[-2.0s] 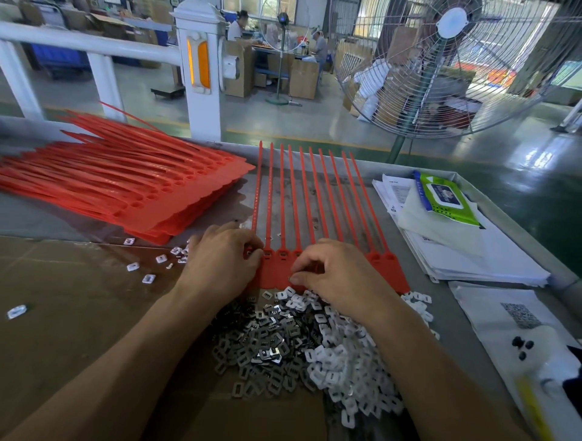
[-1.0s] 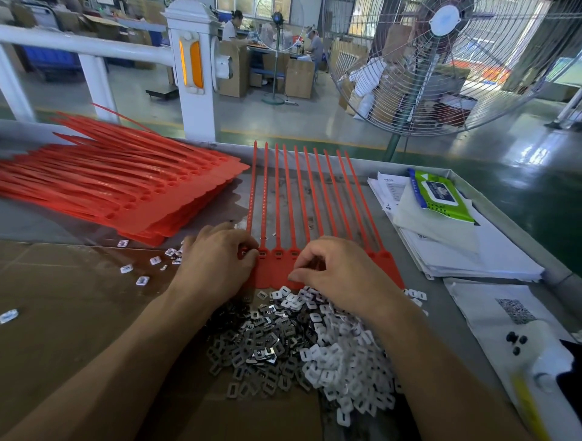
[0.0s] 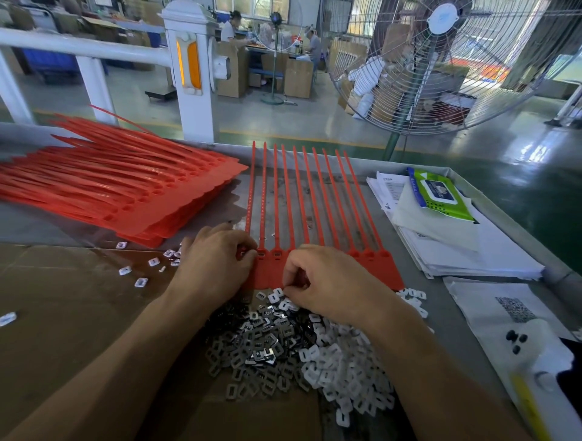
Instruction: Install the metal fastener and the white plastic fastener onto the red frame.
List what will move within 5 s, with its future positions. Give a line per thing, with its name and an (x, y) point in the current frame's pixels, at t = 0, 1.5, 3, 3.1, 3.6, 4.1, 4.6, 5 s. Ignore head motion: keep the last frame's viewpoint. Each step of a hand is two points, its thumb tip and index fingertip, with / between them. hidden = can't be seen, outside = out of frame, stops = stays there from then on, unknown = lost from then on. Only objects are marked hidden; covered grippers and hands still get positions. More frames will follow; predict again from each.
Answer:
small metal fastener: (284, 289) (337, 252) hidden hidden (339, 254) stops
small metal fastener: hidden hidden (270, 282) (276, 268) (353, 243) (354, 254) stops
right hand: (286, 288)/(287, 286) (336, 250)/(332, 250) (273, 277)/(273, 283) (279, 265)/(277, 270) (359, 238)/(351, 241) (351, 243)/(349, 238) (347, 246)/(350, 238) (359, 241)/(354, 237)

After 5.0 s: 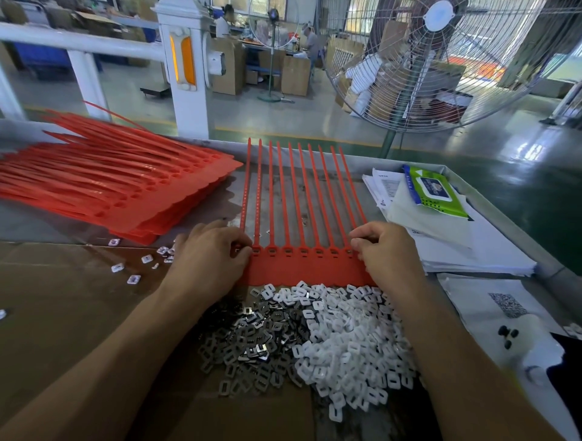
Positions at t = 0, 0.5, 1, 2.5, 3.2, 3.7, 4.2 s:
small metal fastener: hidden hidden hidden (287, 281) (367, 251) stops
right hand: (353, 238)/(348, 234) (354, 243)/(349, 233) (327, 238)/(323, 236) (289, 280)/(289, 281) (369, 244)/(369, 252) (361, 244)/(367, 252) (366, 242)/(369, 250)

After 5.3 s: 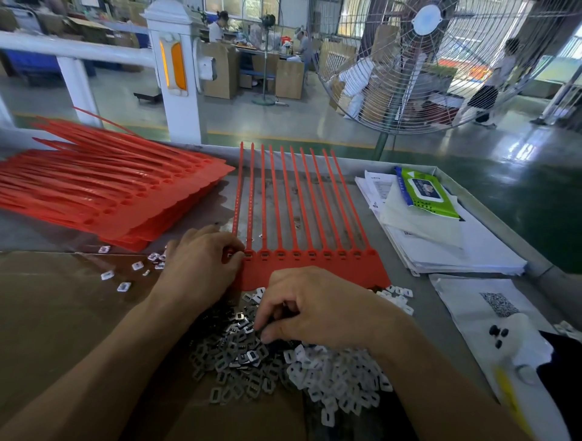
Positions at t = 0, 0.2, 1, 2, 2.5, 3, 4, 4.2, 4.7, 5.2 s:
small metal fastener: hidden (258, 327) (262, 306) (373, 241) (370, 253) (369, 253) hidden hidden hidden hidden
white plastic fastener: hidden hidden hidden hidden hidden hidden hidden (319, 304) (306, 276) (293, 267)
left hand: (241, 248)/(244, 244) (242, 247)/(244, 243) (242, 247)/(245, 243) (243, 247)/(246, 243) (242, 248)/(245, 243) (241, 248)/(245, 244) (242, 248)/(244, 244) (241, 248)/(244, 244) (263, 248)/(265, 244) (300, 275)/(290, 265)
right hand: (260, 335)/(257, 327) (263, 322)/(261, 321) (267, 300)/(265, 302) (377, 234)/(377, 237) (372, 244)/(370, 252) (367, 248)/(370, 252) (322, 320)/(313, 298) (317, 303)/(315, 299) (306, 268)/(307, 274) (295, 260)/(294, 265)

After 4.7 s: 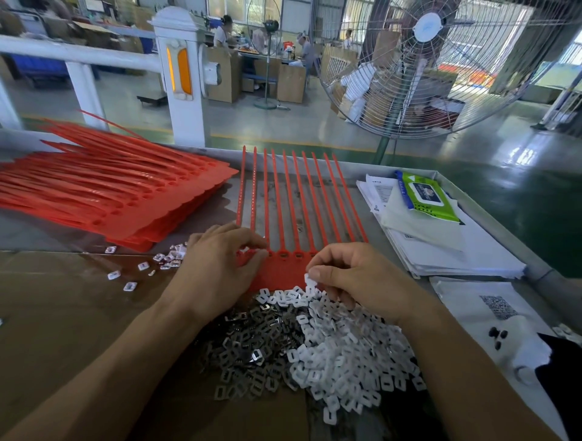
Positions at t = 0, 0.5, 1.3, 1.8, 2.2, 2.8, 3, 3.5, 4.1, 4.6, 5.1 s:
white plastic fastener: (309, 277) (296, 268) (263, 252) (237, 255) (237, 256) hidden hidden hidden hidden hidden hidden
white plastic fastener: (311, 283) (310, 274) (309, 261) (314, 262) (313, 264) (314, 264) (314, 265) (312, 266) (303, 259) (297, 261) (253, 250)
left hand: (267, 249)/(268, 245) (304, 276)/(294, 266) (265, 255)/(259, 254) (240, 250)/(233, 249) (238, 253)/(238, 251) (232, 257)/(246, 249) (231, 257)/(246, 250) (225, 251)/(241, 246) (236, 247)/(244, 246) (296, 266)/(300, 256) (257, 248)/(253, 245)
right hand: (309, 269)/(310, 275) (298, 262)/(298, 266) (307, 252)/(308, 252) (311, 252)/(311, 254) (311, 254)/(312, 258) (310, 254)/(312, 256) (309, 257)/(311, 256) (308, 256)/(309, 255) (304, 255)/(304, 250) (300, 258)/(298, 251) (315, 244)/(310, 238)

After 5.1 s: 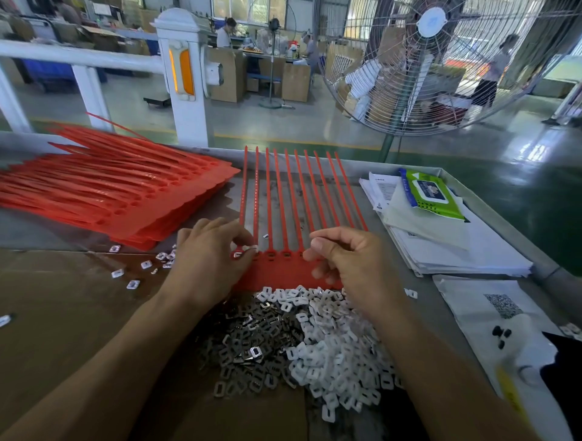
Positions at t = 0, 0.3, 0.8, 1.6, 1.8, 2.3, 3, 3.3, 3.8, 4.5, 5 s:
white plastic fastener: hidden hidden hidden (311, 244) (308, 243) (281, 244) (272, 252) stops
left hand: (257, 246)/(254, 243) (258, 249)/(255, 246) (248, 250)/(261, 248) (242, 260)/(261, 252) (246, 250)/(259, 245) stops
right hand: (314, 242)/(310, 236) (318, 238)/(310, 234) (316, 244)/(305, 240) (313, 243)/(308, 240) (311, 239)/(306, 236) (281, 244)/(276, 236) (271, 252)/(265, 240) (286, 253)/(274, 240) (283, 260)/(268, 253) (249, 296)/(250, 290) (253, 295)/(252, 292)

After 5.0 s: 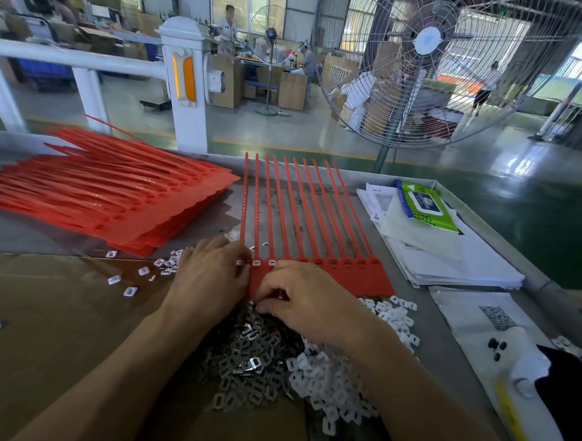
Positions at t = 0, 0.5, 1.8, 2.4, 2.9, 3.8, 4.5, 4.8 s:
white plastic fastener: (256, 306) (275, 273) (298, 254) (289, 261) stops
right hand: (253, 304)/(252, 301) (273, 260)/(271, 268) (300, 247)/(294, 249) (292, 253)/(286, 254) (293, 257)/(286, 244) (299, 267)/(286, 266) (301, 264)/(284, 256) (301, 263)/(288, 256)

